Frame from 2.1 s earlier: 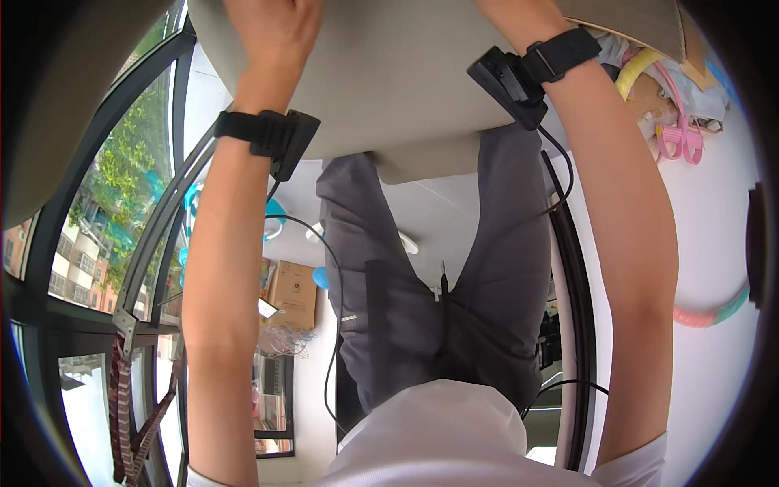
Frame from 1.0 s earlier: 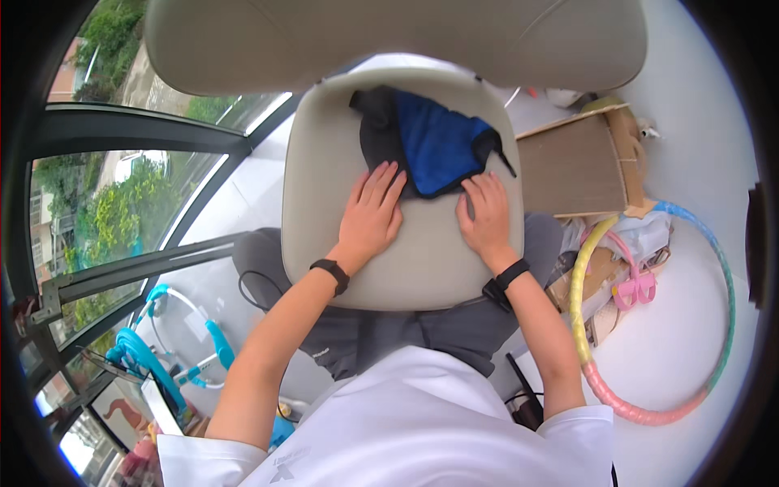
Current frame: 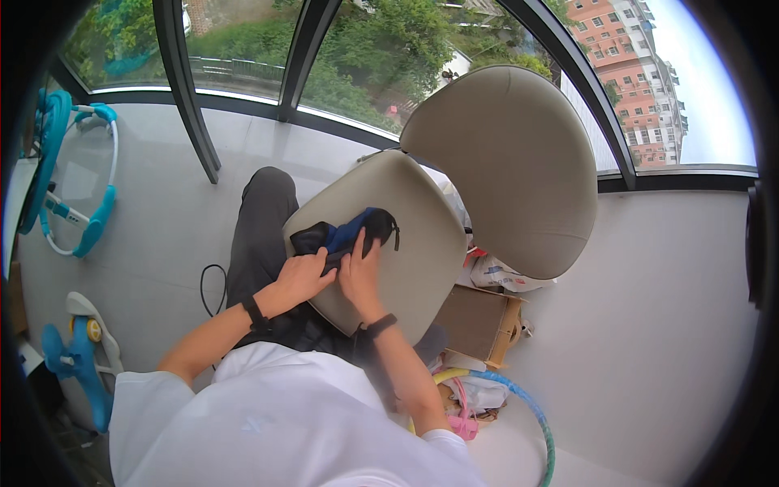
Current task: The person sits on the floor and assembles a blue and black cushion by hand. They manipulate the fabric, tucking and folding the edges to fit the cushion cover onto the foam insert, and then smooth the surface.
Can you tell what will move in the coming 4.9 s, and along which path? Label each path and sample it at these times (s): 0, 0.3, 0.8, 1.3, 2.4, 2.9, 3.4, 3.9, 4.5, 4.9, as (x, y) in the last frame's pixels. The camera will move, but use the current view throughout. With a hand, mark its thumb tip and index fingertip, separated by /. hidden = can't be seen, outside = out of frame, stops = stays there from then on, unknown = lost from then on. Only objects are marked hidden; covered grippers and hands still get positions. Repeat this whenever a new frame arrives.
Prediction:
blue and black cloth: (344, 236) (361, 184) (307, 238) (365, 259) (345, 267) (384, 309) (400, 271) (416, 259) (446, 284) (425, 291)
left hand: (333, 276)/(318, 263) (352, 227)/(345, 198) (300, 301)/(301, 270) (361, 300)/(373, 283) (316, 299)/(345, 286) (339, 318)/(370, 317) (375, 277)/(407, 274) (388, 269)/(416, 256) (412, 266)/(447, 279) (385, 289)/(410, 298)
right hand: (346, 256)/(364, 230) (363, 190)/(383, 170) (315, 263)/(320, 237) (387, 283)/(394, 269) (357, 287)/(367, 281) (382, 329)/(394, 328) (411, 269)/(420, 265) (423, 265)/(437, 263) (442, 297)/(461, 299) (408, 305)/(430, 311)

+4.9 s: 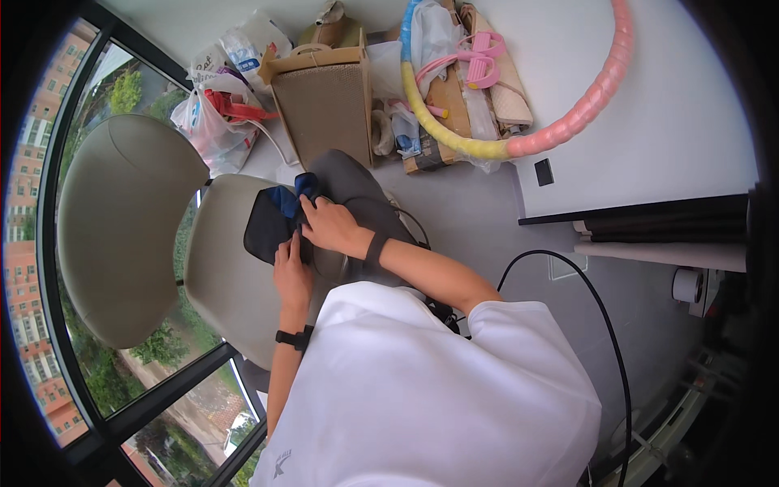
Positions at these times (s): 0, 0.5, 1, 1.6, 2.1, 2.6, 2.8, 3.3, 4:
blue and black cloth: (281, 217) (257, 324) (249, 330) (278, 232) (268, 357) (255, 339) (267, 274) (264, 279) (227, 269)
left hand: (295, 264)/(295, 231) (289, 360)/(272, 338) (287, 345)/(260, 340) (306, 250)/(275, 228) (291, 390)/(283, 388) (282, 361)/(266, 354) (260, 309)/(252, 296) (245, 274)/(240, 272) (149, 355)/(136, 348)
right hand: (305, 226)/(305, 193) (279, 330)/(256, 308) (269, 335)/(251, 318) (289, 213)/(298, 183) (271, 370)/(256, 350) (257, 335)/(251, 323) (275, 258)/(274, 245) (287, 260)/(260, 241) (173, 205)/(170, 200)

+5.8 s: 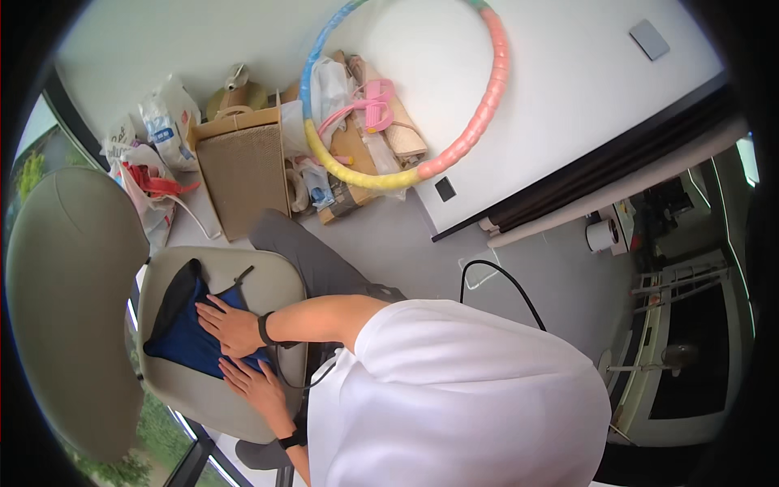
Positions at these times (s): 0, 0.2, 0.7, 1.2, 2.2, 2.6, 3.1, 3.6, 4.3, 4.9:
blue and black cloth: (201, 323) (204, 325) (204, 324) (224, 374) (220, 320) (221, 351) (236, 420) (226, 401) (221, 390) (236, 357)
left hand: (258, 365)/(228, 360) (262, 361)/(232, 354) (248, 357)/(219, 348) (283, 407)/(246, 408) (264, 327)/(230, 304) (262, 375)/(230, 367) (280, 431)/(252, 434) (259, 379)/(223, 380) (319, 379)/(297, 369) (264, 375)/(228, 376)
right hand: (224, 352)/(202, 323) (225, 347)/(204, 318) (230, 343)/(210, 322) (257, 404)/(235, 398) (244, 311)/(226, 287) (243, 367)/(219, 348) (255, 429)/(229, 431) (222, 348)/(204, 340) (265, 392)/(232, 384) (262, 318)/(233, 323)

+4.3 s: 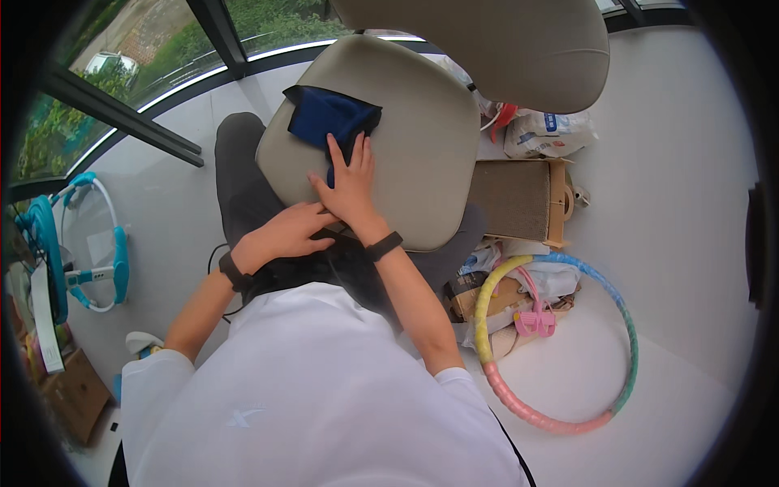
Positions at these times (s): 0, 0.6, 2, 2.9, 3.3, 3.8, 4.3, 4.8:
blue and black cloth: (331, 123) (368, 156) (400, 212) (410, 124) (415, 105) (410, 107) (372, 140) (299, 136)
left hand: (327, 244)/(340, 221) (341, 182)/(353, 141) (326, 171)/(309, 145) (400, 162)/(402, 124) (410, 135)/(411, 102) (398, 149)/(398, 114) (356, 189)/(344, 150) (305, 144)/(291, 135)
right hand: (317, 175)/(335, 138) (399, 196)/(403, 164) (484, 239)/(498, 214) (403, 147)/(430, 126) (411, 121)/(437, 100) (405, 134)/(428, 113) (365, 172)/(380, 139) (275, 124)/(283, 112)

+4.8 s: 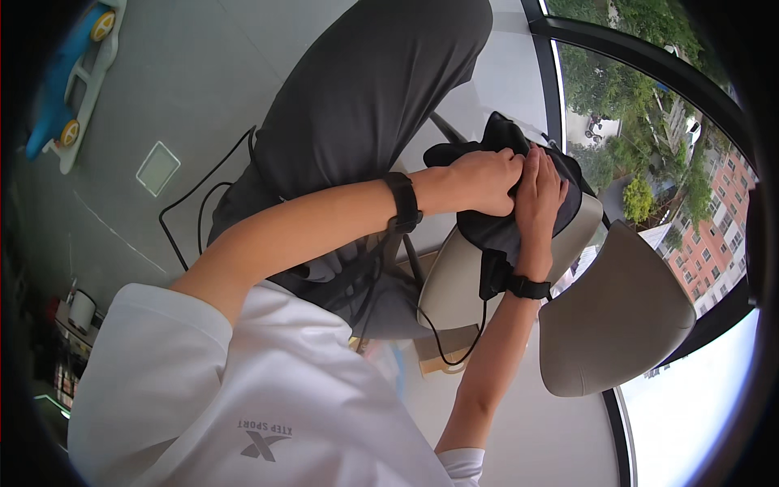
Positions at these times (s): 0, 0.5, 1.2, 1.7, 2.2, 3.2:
blue and black cloth: (511, 183) (493, 172) (501, 169) (502, 179) (514, 182) (578, 175)
left hand: (506, 199)/(511, 169) (495, 212)/(515, 170) (509, 214)/(521, 178) (513, 201)/(524, 165) (514, 203)/(525, 168) (563, 207)/(580, 183)
right hand: (530, 156)/(532, 146) (539, 166)/(541, 163) (563, 178)/(549, 186) (546, 168)/(542, 173) (551, 171)/(548, 176) (635, 208)/(632, 213)

